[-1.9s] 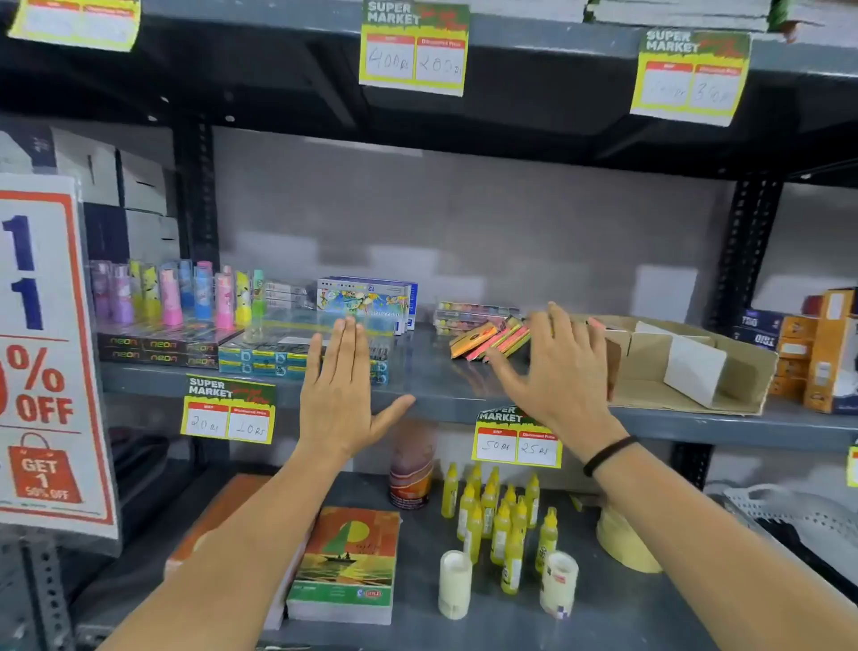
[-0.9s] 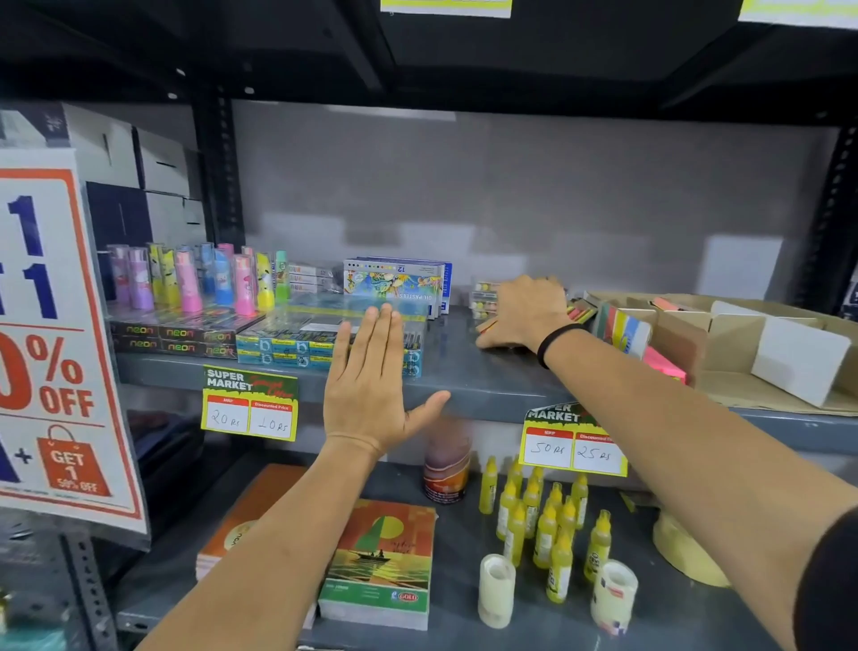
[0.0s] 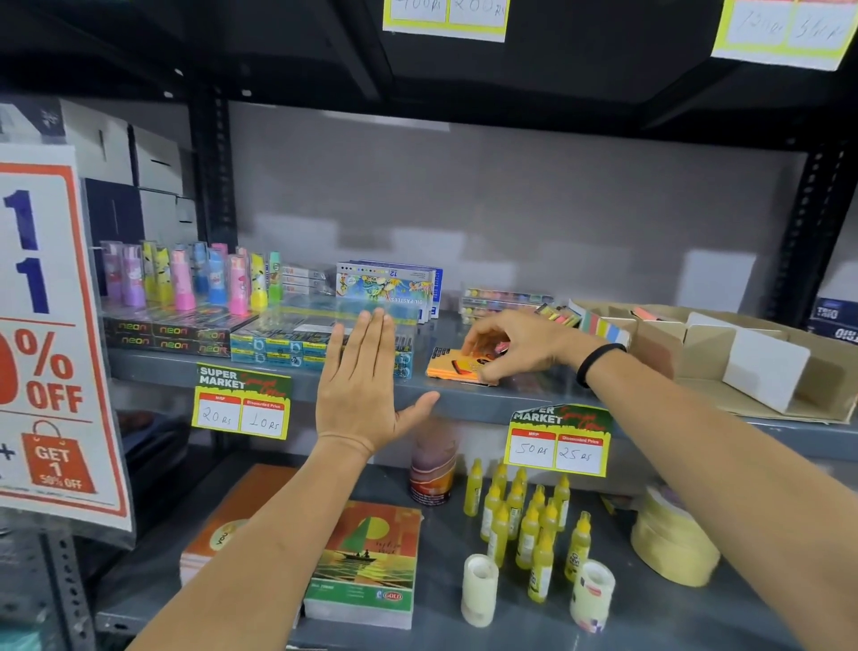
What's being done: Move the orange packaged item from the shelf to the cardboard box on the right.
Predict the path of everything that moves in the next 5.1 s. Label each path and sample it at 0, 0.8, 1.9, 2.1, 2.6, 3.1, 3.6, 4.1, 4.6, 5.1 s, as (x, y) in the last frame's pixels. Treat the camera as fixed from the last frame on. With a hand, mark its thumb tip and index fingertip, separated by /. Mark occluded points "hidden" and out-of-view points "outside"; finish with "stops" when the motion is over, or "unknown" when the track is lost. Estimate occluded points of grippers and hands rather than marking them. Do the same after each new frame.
pink packet: hidden hidden (517, 316) (527, 334) (521, 361) (534, 373) (544, 375) stops
yellow packet: (517, 327) (517, 327) (517, 327) (517, 327) (517, 327) (517, 327) (510, 332) (498, 329) (463, 336) (460, 337)
right hand: (475, 375)/(464, 354) (473, 336)/(513, 317) (499, 314)/(551, 313) (507, 336)/(560, 344) (506, 353)/(552, 369) (498, 332)/(543, 337) (511, 346)/(502, 312) (491, 342)/(487, 316) (455, 345)/(451, 331) (459, 334)/(452, 321)

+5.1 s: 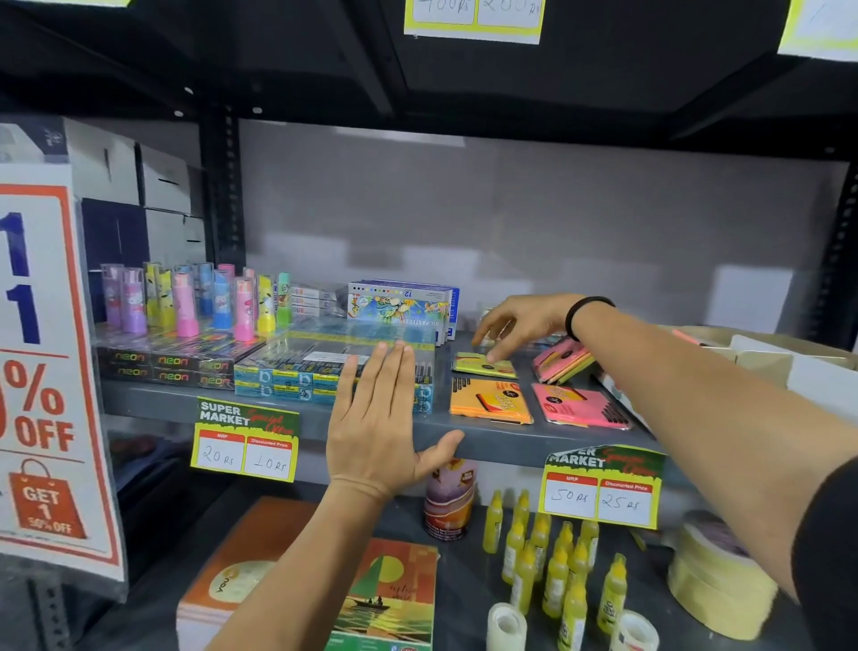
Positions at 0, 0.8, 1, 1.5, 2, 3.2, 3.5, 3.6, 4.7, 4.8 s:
orange packet: hidden hidden hidden hidden (577, 356) (517, 343) (493, 393) stops
pink packet: (559, 356) (566, 350) (570, 346) (592, 401) stops
right hand: (481, 360)/(472, 345) (544, 371)/(539, 343) (539, 355)/(529, 320) (557, 415)/(540, 376) (537, 360)/(534, 331) (496, 355)/(493, 330) (478, 410)/(463, 371) (475, 415)/(463, 375) (579, 379)/(562, 354) (574, 379)/(560, 352)

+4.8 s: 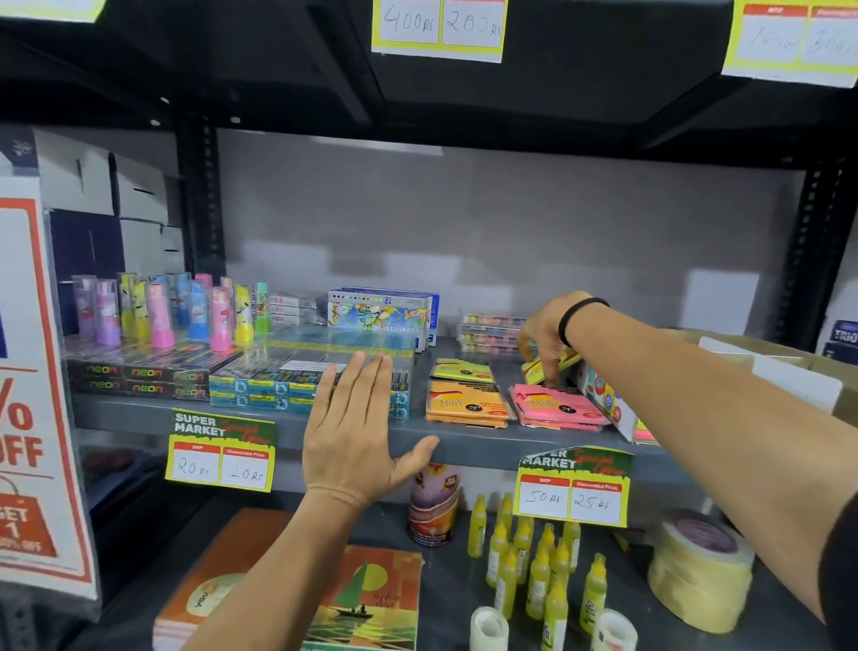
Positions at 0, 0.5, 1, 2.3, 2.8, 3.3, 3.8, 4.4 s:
orange packet: (468, 401) (468, 401) (468, 401) (452, 395) (449, 394) (441, 393) (446, 396) (516, 347)
yellow packet: (546, 366) (473, 352) (461, 365) (469, 369) stops
right hand: (550, 383)/(537, 356) (457, 373)/(456, 341) (446, 380)/(454, 357) (429, 391)/(492, 374) (428, 401)/(487, 389) (417, 404)/(477, 387) (426, 403)/(460, 408) (495, 379)/(532, 348)

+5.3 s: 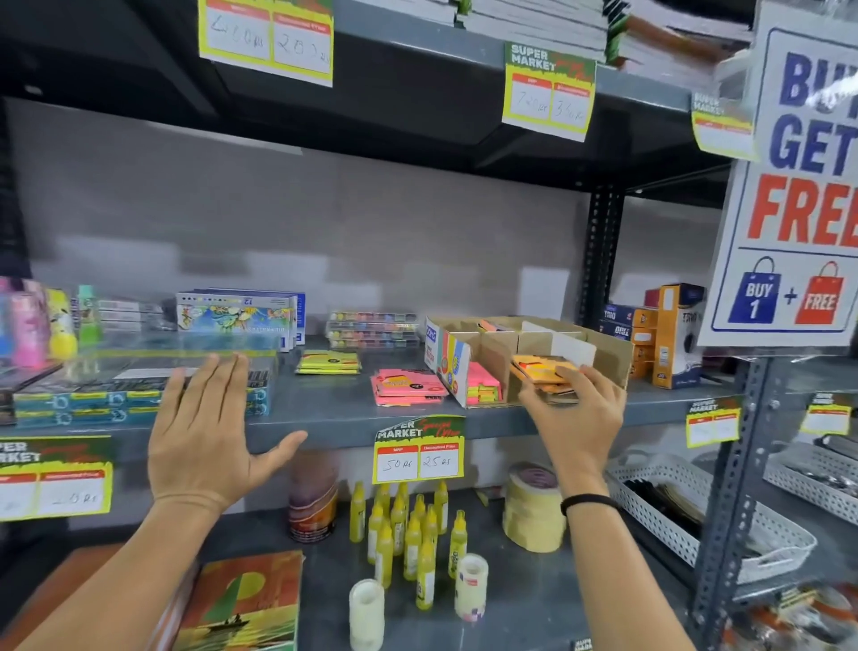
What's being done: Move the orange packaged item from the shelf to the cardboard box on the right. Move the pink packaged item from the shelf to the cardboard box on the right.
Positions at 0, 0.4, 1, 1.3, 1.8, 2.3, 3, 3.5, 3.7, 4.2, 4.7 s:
orange packet: (546, 372) (533, 384) (532, 384) (540, 388) stops
pink packet: (408, 385) (408, 385) (408, 385) (408, 385) (408, 385) (386, 383) (395, 363) (532, 299) (557, 337) (538, 372) (540, 374)
left hand: (295, 418)/(228, 354) (294, 418)/(230, 354) (294, 421)/(230, 359) (295, 419)/(230, 360) (376, 437)/(323, 367) (378, 432)/(320, 369) (375, 430)/(324, 370) stops
right hand: (523, 386)/(550, 373) (515, 389)/(541, 382) (515, 391)/(541, 389) (525, 383)/(552, 372) (413, 343)/(442, 358) (362, 390)/(420, 390) (372, 380)/(406, 369) (508, 310)/(536, 305) (533, 340)/(563, 336) (516, 372)/(546, 367) (520, 416)/(566, 378)

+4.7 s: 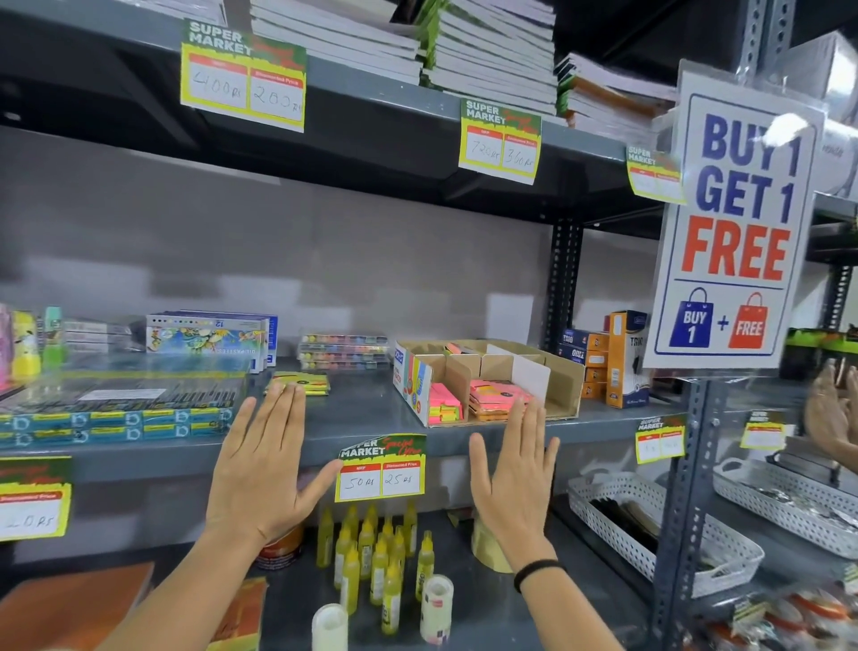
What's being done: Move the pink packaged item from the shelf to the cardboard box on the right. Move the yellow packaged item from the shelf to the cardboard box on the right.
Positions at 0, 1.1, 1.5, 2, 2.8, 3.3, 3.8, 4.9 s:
yellow packet: (303, 383) (303, 383) (289, 376) (296, 377) (310, 382) (332, 343) (488, 323) (486, 381)
left hand: (338, 455)/(293, 395) (338, 456)/(286, 392) (337, 451)/(271, 397) stops
right hand: (477, 435)/(521, 398) (292, 371)/(332, 373) (269, 376)/(310, 381) (276, 376)/(313, 378) (294, 387)/(329, 379) (318, 356)/(344, 341) (471, 331)/(491, 321) (482, 381)/(504, 364)

